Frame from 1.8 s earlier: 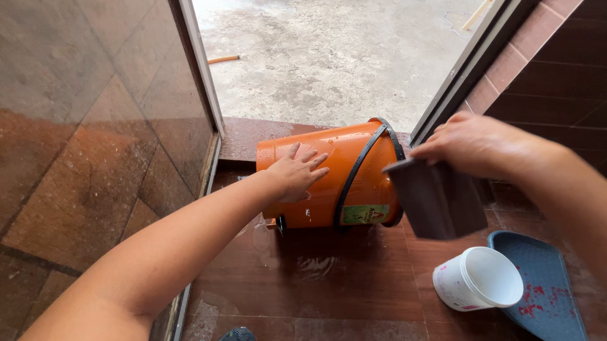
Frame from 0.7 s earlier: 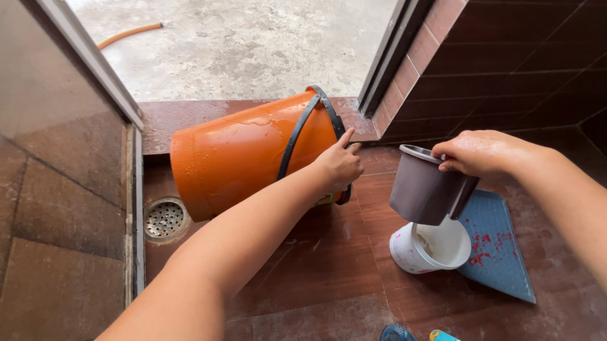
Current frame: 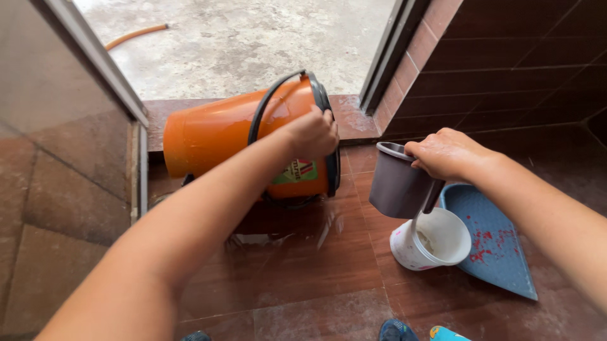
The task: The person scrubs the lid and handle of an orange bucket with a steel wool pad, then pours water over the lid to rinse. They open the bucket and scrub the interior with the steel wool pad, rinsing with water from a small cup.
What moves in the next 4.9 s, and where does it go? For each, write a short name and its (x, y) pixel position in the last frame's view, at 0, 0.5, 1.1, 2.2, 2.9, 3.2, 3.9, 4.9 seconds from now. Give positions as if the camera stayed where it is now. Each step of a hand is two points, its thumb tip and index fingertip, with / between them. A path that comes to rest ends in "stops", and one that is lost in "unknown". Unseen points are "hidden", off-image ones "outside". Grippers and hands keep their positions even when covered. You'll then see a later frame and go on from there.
orange pedal bucket with black lid: (254, 140) (229, 136) (200, 165) (215, 167) (289, 161) (244, 148) stops
dark grey-brown plastic mug: (404, 182) (380, 195) (383, 207) (404, 271) stops
left hand: (328, 142)/(324, 128) (269, 96)/(251, 90) (252, 136)/(245, 96) (262, 204)/(284, 175) (270, 196)/(294, 143) (206, 197)/(205, 102) outside outside
right hand: (412, 165)/(415, 157) (395, 188)/(395, 183) (388, 230)/(386, 209) (289, 130)/(292, 145) (357, 146)/(365, 142) (263, 137)/(264, 122) outside outside

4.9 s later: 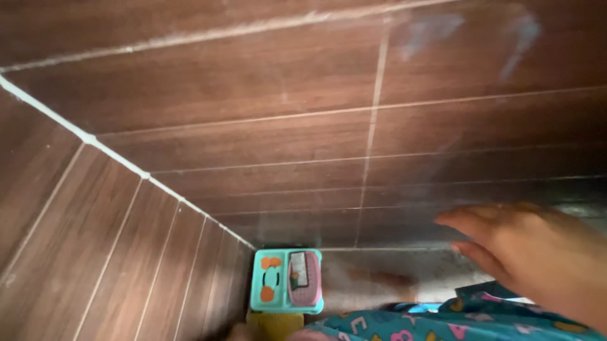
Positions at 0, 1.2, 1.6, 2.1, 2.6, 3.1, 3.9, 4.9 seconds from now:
left hand: (283, 333)/(280, 324) outside outside outside outside outside outside outside

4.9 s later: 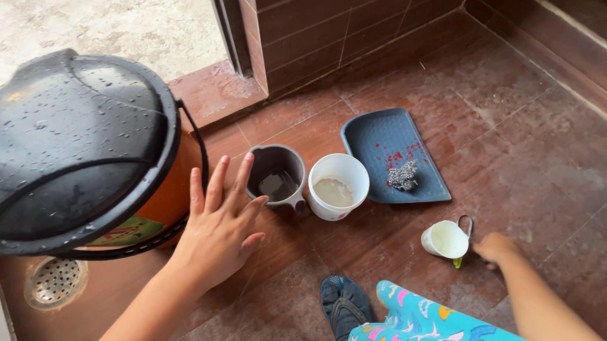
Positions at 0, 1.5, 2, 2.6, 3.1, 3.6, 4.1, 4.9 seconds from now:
small white cup: (444, 240) (458, 240) (472, 241) hidden hidden hidden hidden hidden
steel wool pad: (402, 176) (402, 176) (402, 176) (377, 135) outside outside outside outside
metal loop tool with green ends: (465, 237) (449, 234) (466, 233) hidden hidden hidden hidden hidden
left hand: (262, 239)/(266, 196) (251, 235)/(255, 192) (249, 235)/(249, 195) (29, 207)/(3, 136) (27, 198)/outside (56, 204)/(22, 143) (62, 202)/(31, 144) (56, 214)/(33, 144)
right hand: (471, 246)/(476, 251) (475, 241)/(479, 235) (450, 182)/(454, 161) (390, 135)/(397, 130) (121, 89)/(114, 81) (115, 137)/(97, 102) (88, 110)/(70, 77) (109, 208)/(55, 196)

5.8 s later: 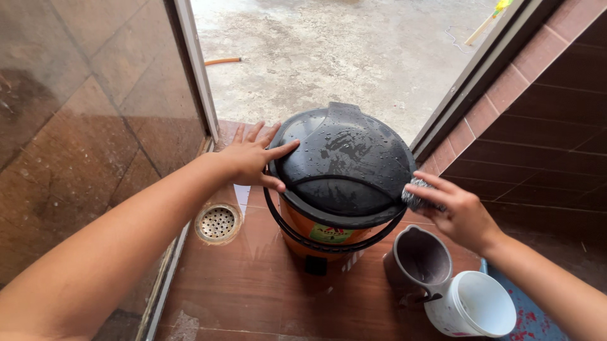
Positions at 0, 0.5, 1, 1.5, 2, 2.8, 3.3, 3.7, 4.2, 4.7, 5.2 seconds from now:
orange pedal bucket with black lid: (340, 182) (337, 186) (335, 201) (339, 207) stops
steel wool pad: (418, 194) (420, 179) (416, 201) (412, 167) (386, 152) (390, 154) (393, 168) (388, 156) (334, 120) (352, 118) (345, 141)
left hand: (283, 194)/(299, 144) (306, 162)/(282, 133) (282, 153)/(274, 142) (287, 152)/(271, 144) (326, 204)/(316, 154) (325, 206)/(322, 160) (326, 207)/(321, 158) (332, 193)/(315, 148) (337, 189)/(321, 145) (336, 189)/(321, 145) (333, 179)/(311, 129)
right hand: (421, 211)/(408, 189) (412, 172)/(407, 164) (408, 189)/(401, 182) (394, 178)/(408, 153) (380, 165)/(381, 140) (386, 159)/(395, 143) (395, 181)/(400, 148) (389, 162)/(392, 141) (329, 128)/(332, 112) (346, 127)/(344, 113) (346, 144)/(344, 129)

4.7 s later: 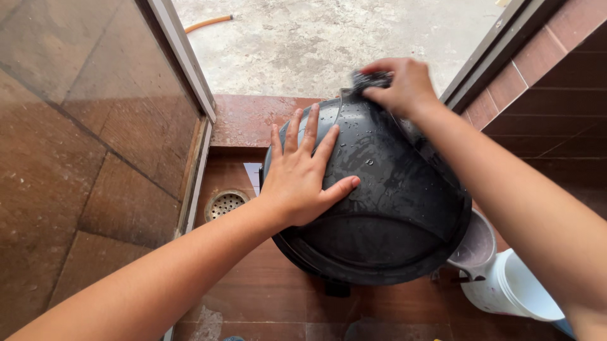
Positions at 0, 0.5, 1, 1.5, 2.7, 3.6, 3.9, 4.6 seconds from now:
steel wool pad: (370, 82) (362, 116) (403, 96) (476, 190) (483, 195) (317, 254) (334, 274) (421, 277)
left hand: (355, 182)/(332, 125) (351, 170)/(317, 106) (346, 170)/(319, 106) (342, 169)/(317, 106) (343, 171)/(322, 115) (327, 158)/(318, 119) (255, 128)/(243, 79) (293, 173)/(295, 107)
right hand: (361, 95)/(359, 76) (363, 120)/(360, 100) (406, 113)/(402, 92) (493, 213)/(487, 192) (481, 219)/(468, 199) (337, 317)/(309, 301) (356, 335)/(328, 316) (435, 298)/(407, 274)

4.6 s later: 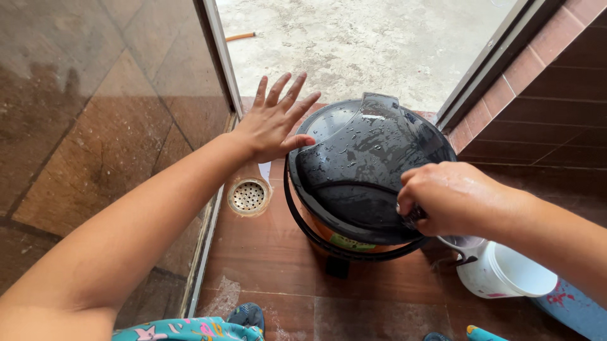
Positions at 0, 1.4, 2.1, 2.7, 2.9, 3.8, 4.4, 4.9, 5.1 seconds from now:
steel wool pad: (410, 214) (336, 103) (338, 104) (377, 121) (378, 132) (385, 125) (304, 136) (290, 192) (322, 217)
left hand: (315, 141)/(317, 93) (296, 119)/(291, 73) (308, 144)/(309, 91) (345, 167)/(341, 105) (333, 177)/(329, 118) (300, 191)/(298, 114) (300, 190)/(291, 106) (275, 184)/(275, 100) (281, 176)/(279, 93)
right hand: (419, 227)/(399, 213) (333, 107)/(315, 102) (346, 114)/(327, 93) (386, 127)/(359, 105) (389, 134)/(363, 117) (394, 131)/(376, 113) (311, 141)/(296, 130) (310, 211)/(289, 195) (343, 238)/(317, 219)

